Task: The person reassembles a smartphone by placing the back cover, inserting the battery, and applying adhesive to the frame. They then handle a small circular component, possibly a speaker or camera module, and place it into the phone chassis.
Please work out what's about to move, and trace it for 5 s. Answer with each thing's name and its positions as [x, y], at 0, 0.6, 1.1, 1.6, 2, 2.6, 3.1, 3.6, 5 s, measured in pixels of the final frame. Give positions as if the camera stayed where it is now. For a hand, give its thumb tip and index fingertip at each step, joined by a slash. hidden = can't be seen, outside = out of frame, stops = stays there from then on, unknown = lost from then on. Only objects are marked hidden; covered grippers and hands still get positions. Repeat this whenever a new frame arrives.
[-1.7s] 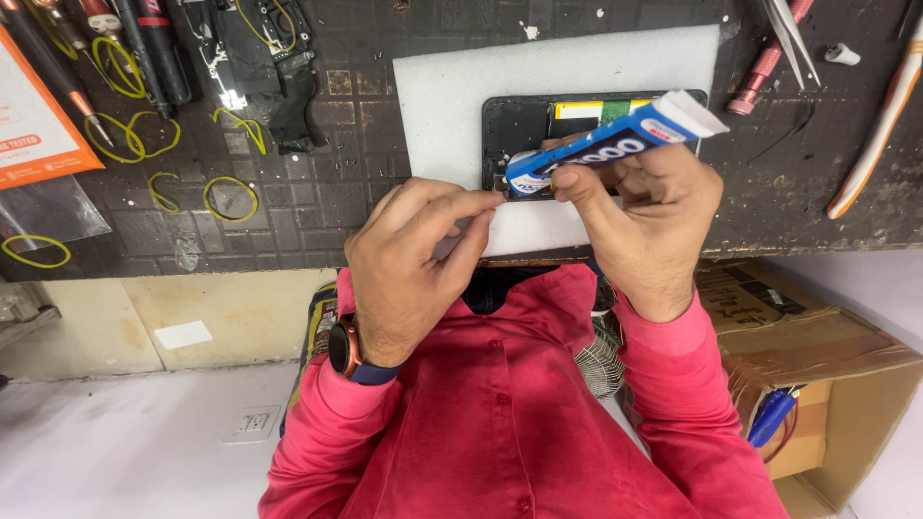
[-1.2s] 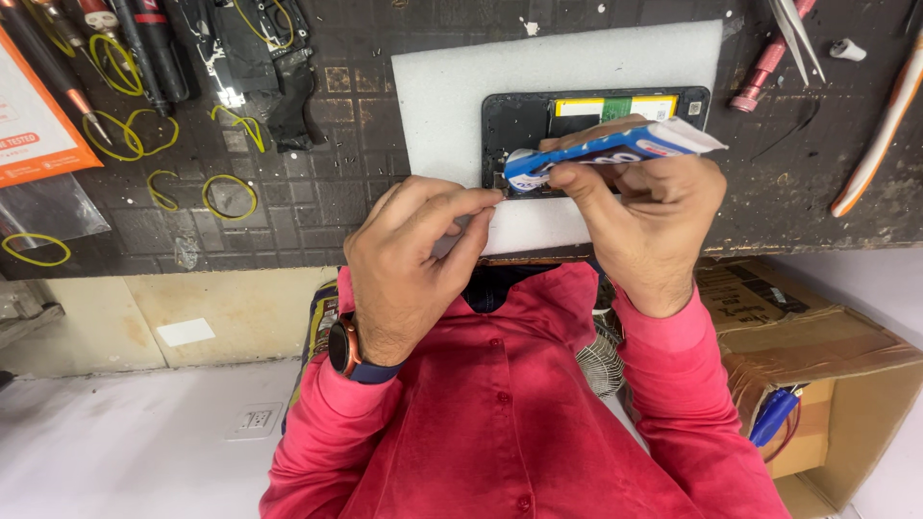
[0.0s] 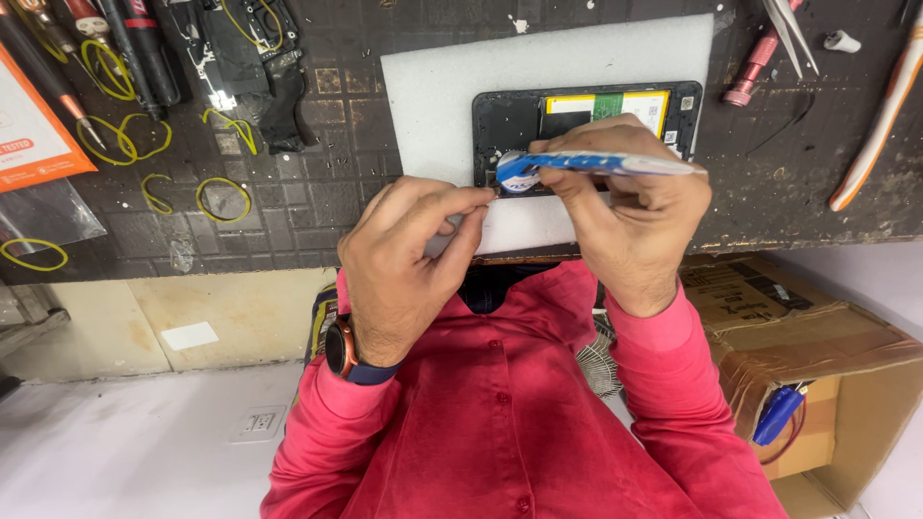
blue and white T-7000 glue tube: [598, 164] [600, 163] [752, 194] [523, 231] [526, 241] [526, 238] [816, 157] [915, 127] [885, 44]
left hand: [478, 207]/[482, 191] [479, 207]/[480, 191] [479, 209]/[478, 171] [469, 223]/[479, 166] [471, 229]/[481, 172] [472, 229]/[482, 173] [477, 212]/[483, 179] [487, 215]/[492, 182] [478, 204]/[479, 204]
right hand: [546, 161]/[554, 152] [547, 161]/[558, 157] [653, 194]/[672, 162] [546, 248]/[506, 166] [553, 259]/[507, 165] [552, 263]/[504, 168] [762, 198]/[817, 130] [906, 118]/[888, 121] [825, 135]/[878, 111]

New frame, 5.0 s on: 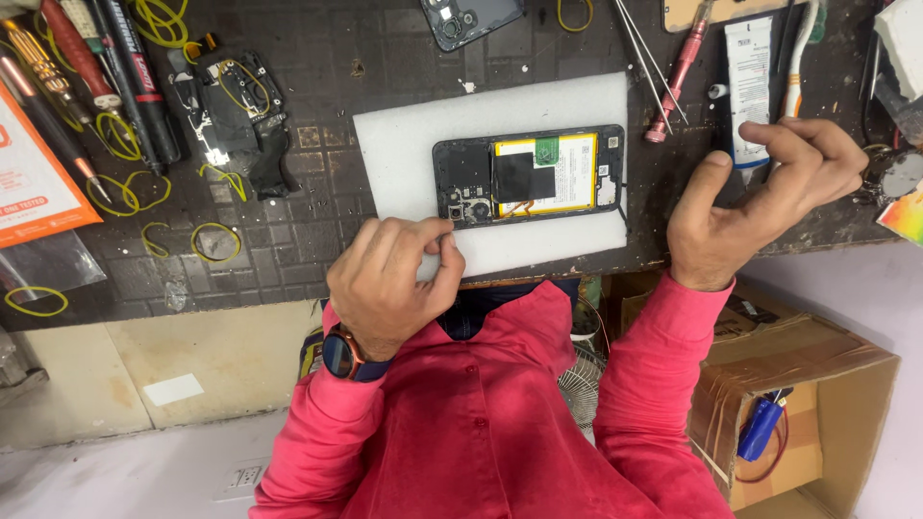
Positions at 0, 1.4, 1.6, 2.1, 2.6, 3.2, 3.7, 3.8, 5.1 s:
black phone bracket with graphite film: [226, 123] [226, 123] [226, 123] [226, 123] [226, 123] [226, 123] [198, 103] [201, 101] [109, 105]
left hand: [441, 229]/[441, 227] [436, 242]/[434, 249] [435, 245]/[431, 252] [436, 245]/[431, 246] [446, 239]/[440, 235] [425, 258]/[410, 259] [239, 158]/[206, 142] [226, 153]/[206, 145] [243, 232]/[207, 211]
right hand: [718, 154]/[750, 133] [750, 151]/[761, 138] [756, 149]/[761, 141] [755, 151]/[760, 143] [746, 154]/[747, 137] [744, 167]/[740, 163] [750, 177]/[749, 170] [755, 180]/[754, 169] [772, 169]/[778, 157]

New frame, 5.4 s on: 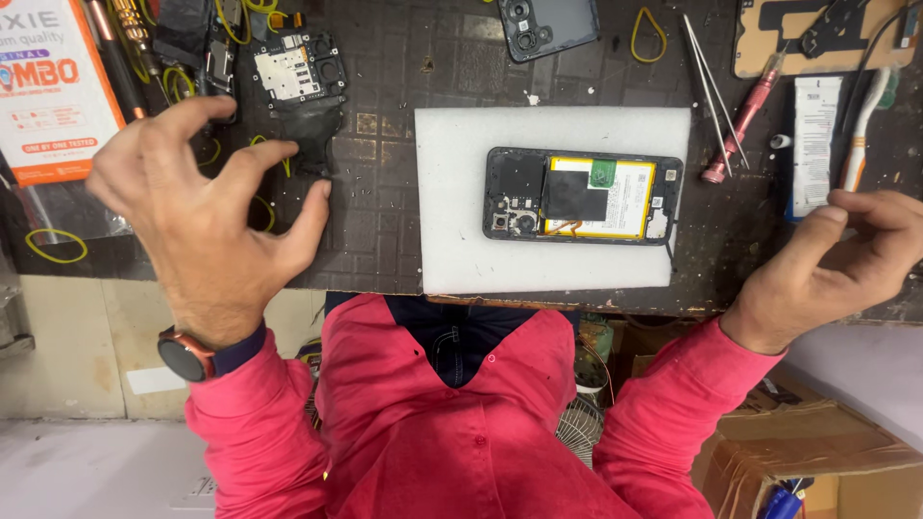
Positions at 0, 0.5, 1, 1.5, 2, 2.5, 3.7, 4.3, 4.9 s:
black phone bracket with graphite film: [199, 36] [199, 36] [199, 36] [199, 36] [199, 36] [199, 36] [196, 32] [211, 3] [209, 26]
black motherboard cover with metal shield: [304, 94] [260, 51] hidden hidden hidden [81, 52] stops
left hand: [295, 201]/[282, 171] [185, 127]/[179, 109] [83, 23]/[91, 26] [14, 91]/[61, 73] [16, 102]/[52, 88] [99, 119]/[73, 163] [344, 150]/[200, 63] [364, 126]/[213, 31] [337, 80]/outside

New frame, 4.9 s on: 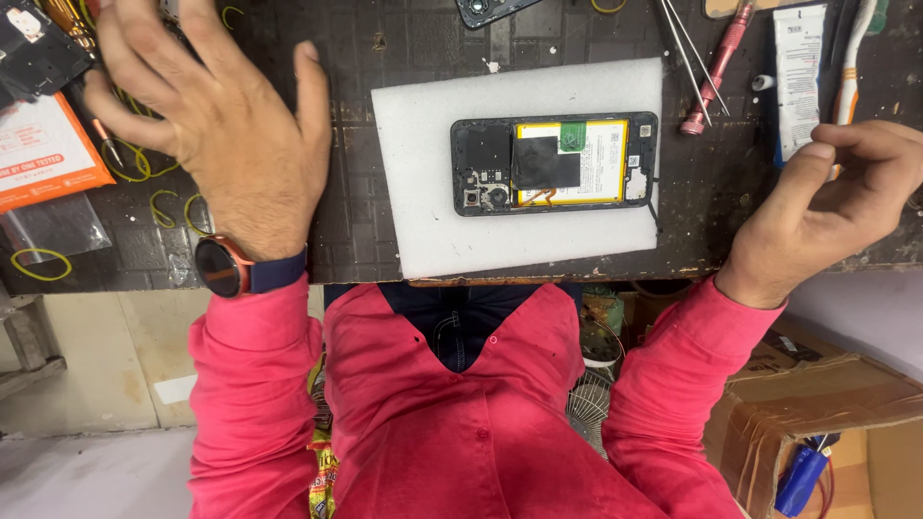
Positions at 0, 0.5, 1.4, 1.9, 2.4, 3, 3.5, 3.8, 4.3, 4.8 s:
black phone bracket with graphite film: [162, 32] [168, 48] [172, 54] [208, 103] [238, 144] [213, 103] [239, 145] [249, 161] [200, 145] [226, 156]
left hand: [299, 76]/outside [222, 97]/[98, 36] [174, 126]/[113, 87] [160, 130]/[150, 121] [191, 217]/[192, 210] [180, 181]/[178, 169] [194, 210]/[192, 203] [202, 221]/[203, 213] [188, 219]/[180, 211] [202, 232]/[205, 215]

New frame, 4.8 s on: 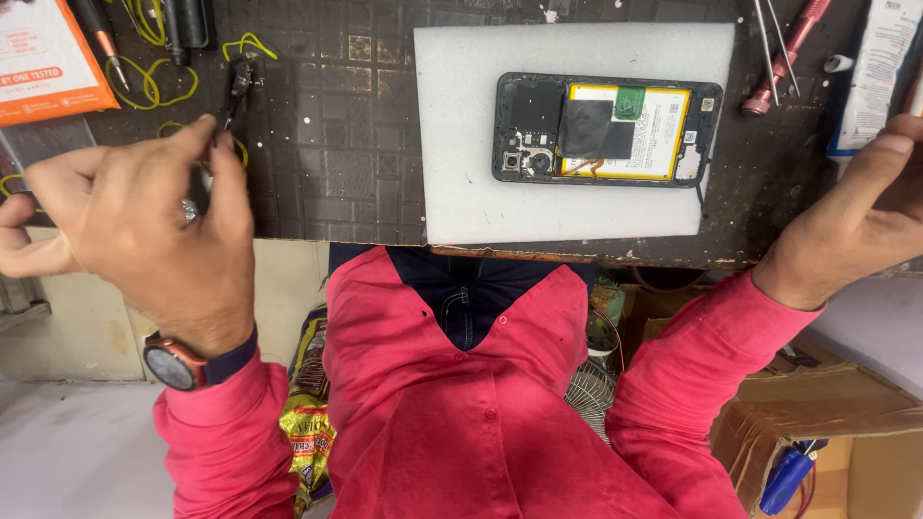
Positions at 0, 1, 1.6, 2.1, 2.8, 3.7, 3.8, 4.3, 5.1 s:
blue and white T-7000 glue tube: [875, 75] [875, 75] [875, 75] [875, 75] [875, 75] [875, 75] [894, 67] [737, 170] [571, 174]
small white glue cap: [838, 63] [838, 63] [838, 63] [838, 63] [838, 63] [838, 63] [838, 63] [838, 63] [788, 129]
black phone bracket with graphite film: [235, 94] [202, 58] [197, 54] [194, 50] [332, 136] hidden hidden hidden hidden
left hand: [205, 177]/[211, 157] [203, 80]/[210, 42] [191, 77]/[198, 43] [193, 86]/[198, 51] [349, 127]/[343, 89] outside [562, 1]/outside [655, 146]/[699, 147] [599, 219]/[623, 129]
right hand: [894, 153]/[876, 132] [803, 130]/[819, 111] [605, 172]/[611, 163] [616, 170]/[619, 165] [627, 161]/[630, 155] [838, 147]/outside [830, 142]/[921, 126] [737, 201]/[761, 192] [866, 68]/[890, 65]

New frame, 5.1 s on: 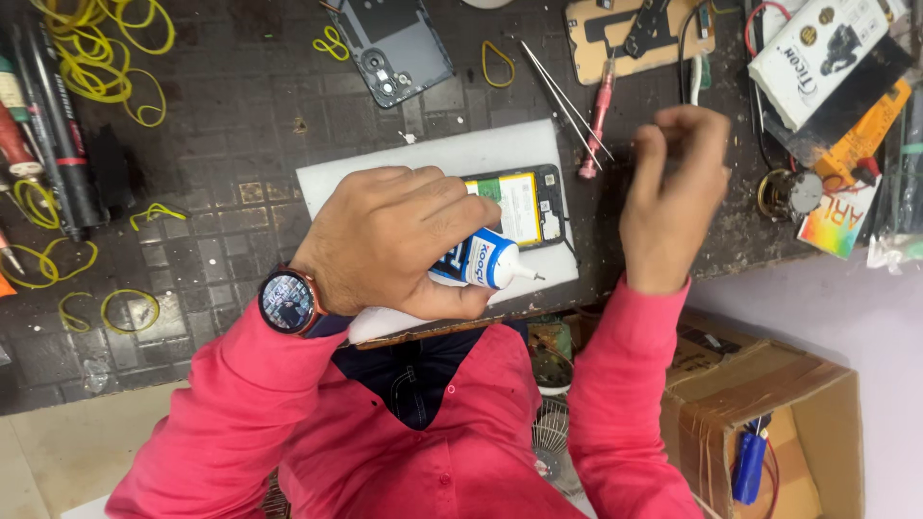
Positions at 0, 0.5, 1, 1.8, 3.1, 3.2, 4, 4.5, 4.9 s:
blue and white T-7000 glue tube: [459, 257] [461, 239] [463, 233] [469, 228] [715, 138] [737, 121] [733, 99] [711, 99] [711, 99]
small white glue cap: [605, 186] [579, 239] [567, 235] [577, 226] [819, 214] [813, 202] [734, 159] [688, 153] [688, 153]
left hand: [490, 285]/[483, 217] [504, 259]/[477, 202] [500, 251]/[478, 193] [491, 242]/[477, 190] [398, 217]/[410, 160] [378, 218]/[395, 158] [302, 172]/[321, 130] [309, 161]/[336, 149] [391, 177]/[393, 192]
right hand: [645, 133]/[659, 128] [610, 248]/[583, 232] [594, 250]/[571, 234] [568, 236]/[556, 221] [753, 186]/[798, 170] [760, 163]/[818, 152] [719, 175]/[731, 125] [727, 182]/[739, 166] [648, 215]/[653, 210]

